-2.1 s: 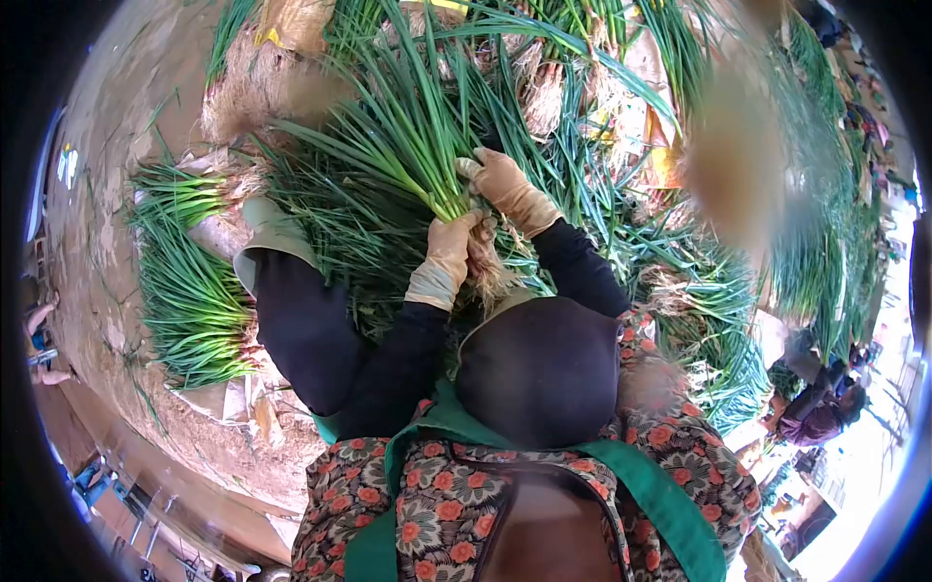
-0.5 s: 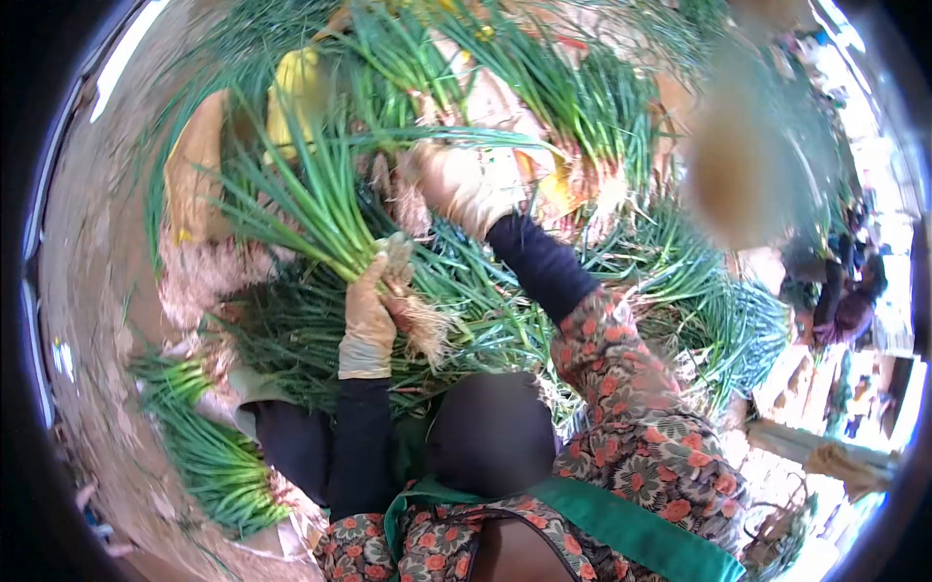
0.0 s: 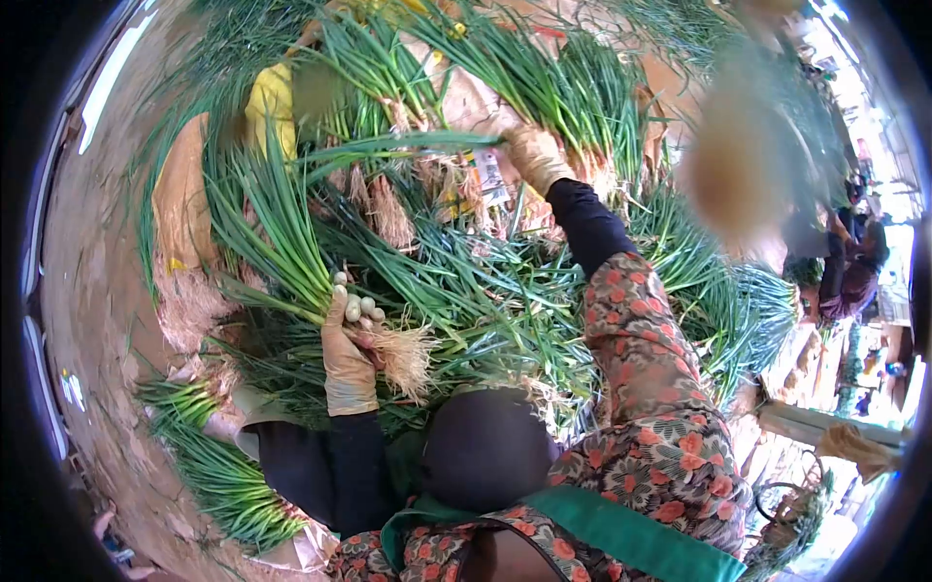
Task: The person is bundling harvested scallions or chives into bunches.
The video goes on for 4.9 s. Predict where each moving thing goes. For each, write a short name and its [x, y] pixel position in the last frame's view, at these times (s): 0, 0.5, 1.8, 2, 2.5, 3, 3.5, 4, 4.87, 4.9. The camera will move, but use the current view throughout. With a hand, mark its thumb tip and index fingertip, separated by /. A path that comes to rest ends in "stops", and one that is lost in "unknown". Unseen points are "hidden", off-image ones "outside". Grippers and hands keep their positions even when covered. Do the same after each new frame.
thick bunch of scallions: [309, 279] [349, 284] [307, 299] [297, 295] [311, 306] [320, 302] [314, 302] [332, 302] [310, 300] [313, 300]
left hand: [338, 288]/[345, 278] [385, 302]/[396, 304] [335, 303]/[350, 297] [322, 303]/[333, 296] [340, 305]/[353, 305] [358, 309]/[373, 309] [340, 312]/[353, 292] [367, 308]/[378, 303] [343, 299]/[357, 291] [347, 301]/[363, 294]
right hand: [500, 142]/[510, 134] [370, 260]/[372, 249] [378, 192]/[377, 182] [365, 122]/[374, 111] [376, 294]/[369, 283] [351, 266]/[352, 282] [414, 180]/[426, 175] [376, 282]/[379, 281] [378, 257]/[379, 249] [386, 285]/[385, 274]

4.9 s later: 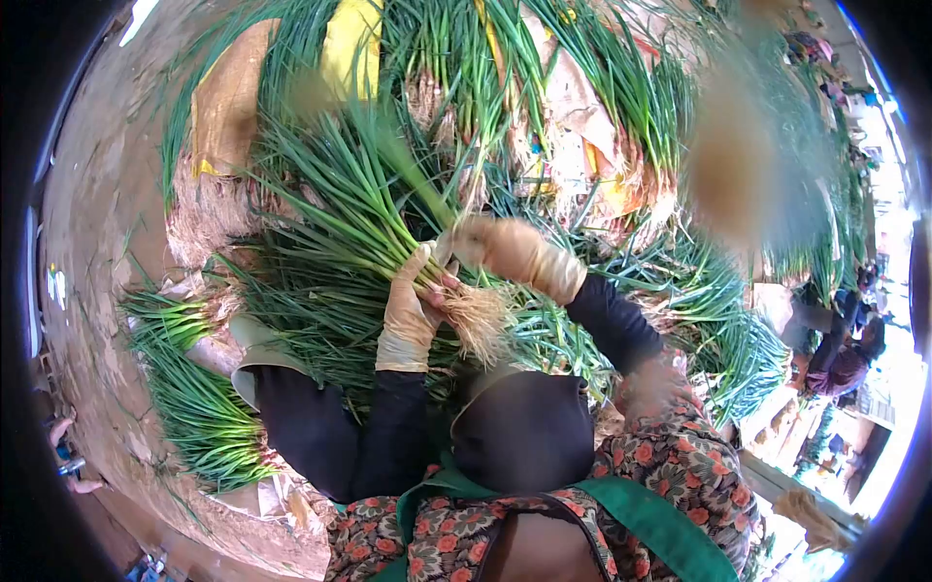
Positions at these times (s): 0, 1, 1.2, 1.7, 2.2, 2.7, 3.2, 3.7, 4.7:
thick bunch of scallions: [382, 240] [364, 264] [324, 253] [374, 242] [376, 234] [386, 249] [397, 252] [383, 243] [413, 255]
left hand: [424, 250]/[438, 247] [398, 278]/[408, 278] [354, 271]/[366, 251] [427, 259]/[434, 252] [412, 262]/[425, 252] [420, 267]/[429, 263] [403, 276]/[441, 249] [393, 273]/[429, 241] [448, 281]/[454, 272]
right hand: [468, 244]/[465, 232] [476, 188]/[467, 195] [504, 292]/[499, 279] [485, 187]/[490, 176] [535, 113]/[540, 106] [482, 285]/[481, 280] [441, 215]/[419, 230] [508, 205]/[502, 192] [453, 250]/[452, 260]

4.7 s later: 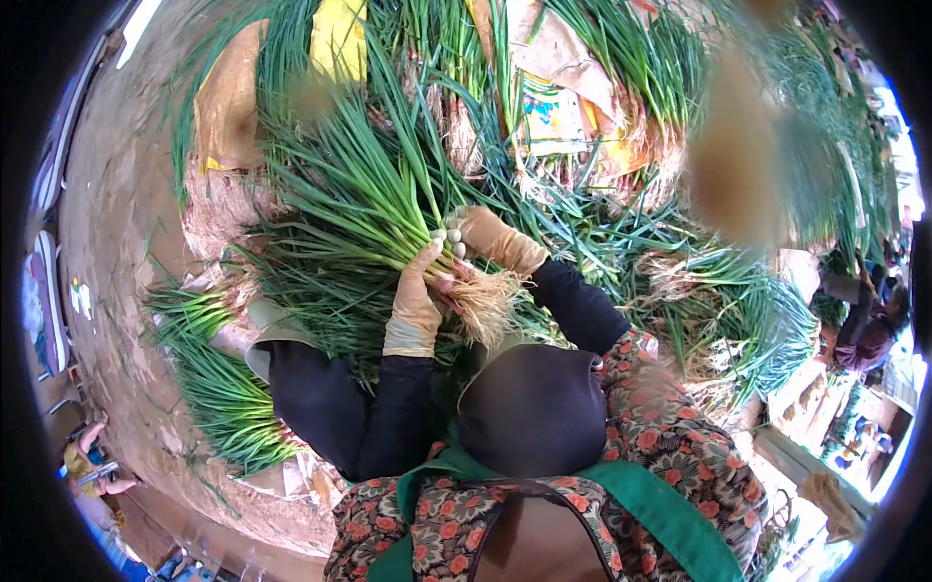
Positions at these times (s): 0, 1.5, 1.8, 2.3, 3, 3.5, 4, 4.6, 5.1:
thick bunch of scallions: [400, 221] [386, 229] [392, 227] [396, 226] [364, 232] [209, 345] [212, 354] [182, 375] [147, 361]
left hand: [436, 244]/[443, 236] [419, 235]/[439, 227] [424, 236]/[441, 240] [429, 243]/[444, 243] [367, 263]/[382, 243] [206, 441]/[199, 431] [203, 433]/[200, 436] [173, 424]/[170, 437] [148, 370]/[148, 353]
right hand: [445, 215]/[445, 225] [483, 207]/[491, 198] [468, 222]/[461, 226] [436, 200]/[434, 214] [485, 216]/[499, 212] [316, 311]/[286, 284] [311, 274]/[288, 243] [397, 306]/[370, 272] [319, 268]/[340, 292]

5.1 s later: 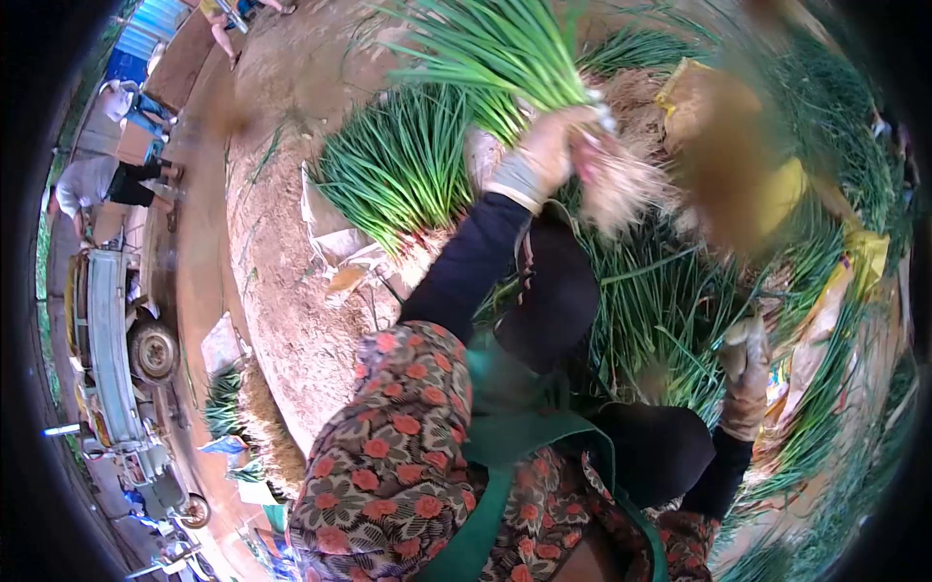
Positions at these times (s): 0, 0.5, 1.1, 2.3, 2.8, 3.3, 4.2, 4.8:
thick bunch of scallions: [550, 87] [410, 172] [415, 163] [415, 163] [415, 163] [415, 163] hidden hidden
yellow sack wrapped around scallions: [743, 153] [743, 153] [743, 153] [757, 176] [755, 171] [728, 161] [829, 338] [799, 351]
left hand: [590, 110]/[600, 109] [453, 210]/[453, 202] [424, 206]/[402, 192] [731, 191]/[731, 178] [725, 177]/[728, 166] [681, 114]/[681, 90] [809, 294]/[810, 305] [686, 332]/[687, 329]
right hand: [754, 327]/[730, 337] [680, 414]/[687, 407] [629, 332]/[627, 317] [738, 270]/[736, 266] [770, 199]/[775, 186] [772, 209]/[784, 204] [871, 368]/[874, 360] [764, 431]/[765, 426]

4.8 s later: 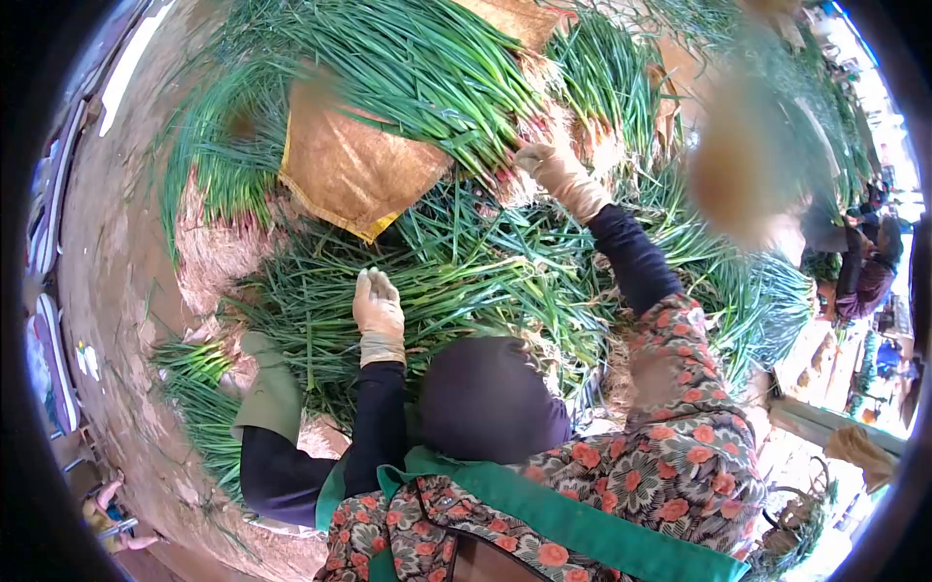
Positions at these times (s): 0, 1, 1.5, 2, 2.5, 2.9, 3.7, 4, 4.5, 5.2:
small bunch of scallions: hidden [442, 225] [404, 234] [424, 224] [349, 216] [408, 232] [418, 242] [414, 243] [409, 241] [343, 222]
left hand: [361, 278]/[364, 270] [447, 272]/[458, 272] [407, 277]/[428, 272] [422, 235]/[444, 225] [366, 209]/[383, 200] [435, 246]/[441, 241] [418, 281]/[415, 253] [419, 279]/[429, 281] [417, 283]/[431, 274] [345, 245]/[364, 225]
right hand: [520, 162]/[518, 156] [479, 213]/[487, 215] [489, 225]/[482, 220] [526, 277]/[522, 244] [508, 244]/[506, 229] [461, 291]/[454, 278] [484, 189]/[477, 195] [424, 271]/[428, 277] [406, 228]/[405, 243] [423, 340]/[422, 330]

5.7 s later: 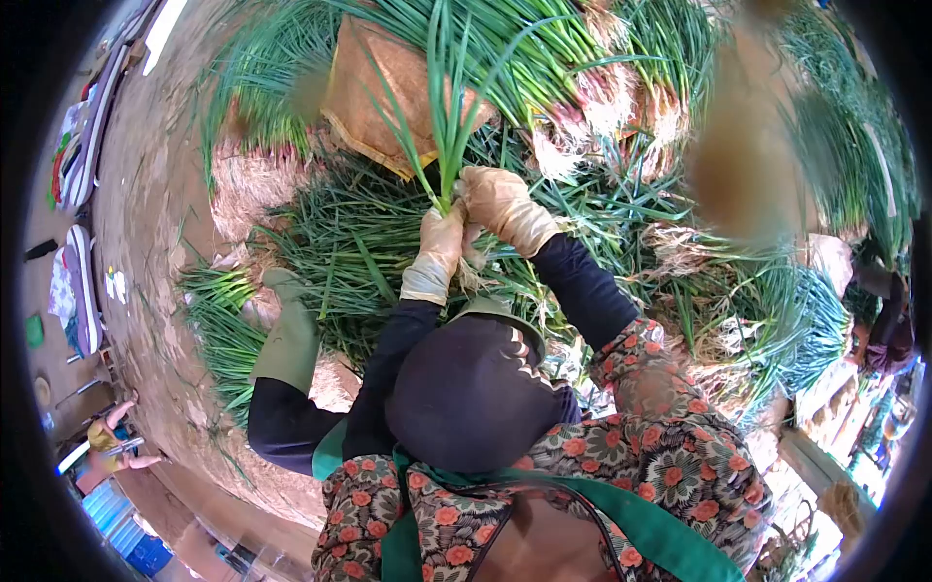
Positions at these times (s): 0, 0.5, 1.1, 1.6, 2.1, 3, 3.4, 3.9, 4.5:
small bunch of scallions: [444, 175] [436, 168] [443, 168] [443, 175] [449, 186] [431, 176] [433, 163] [431, 157] [438, 174]
left hand: [459, 196]/[465, 199] [446, 195]/[467, 184] [472, 197]/[467, 193] [473, 207]/[460, 205] [472, 217]/[469, 217] [425, 199]/[437, 223] [456, 185]/[466, 176] [472, 191]/[470, 196] [478, 205]/[478, 206]
right hand: [461, 183]/[471, 181] [452, 205]/[453, 203] [479, 217]/[487, 203] [481, 172]/[480, 182] [471, 187]/[485, 177] [450, 215]/[450, 215] [526, 157]/[540, 144] [475, 167]/[485, 151] [475, 147]/[478, 140]

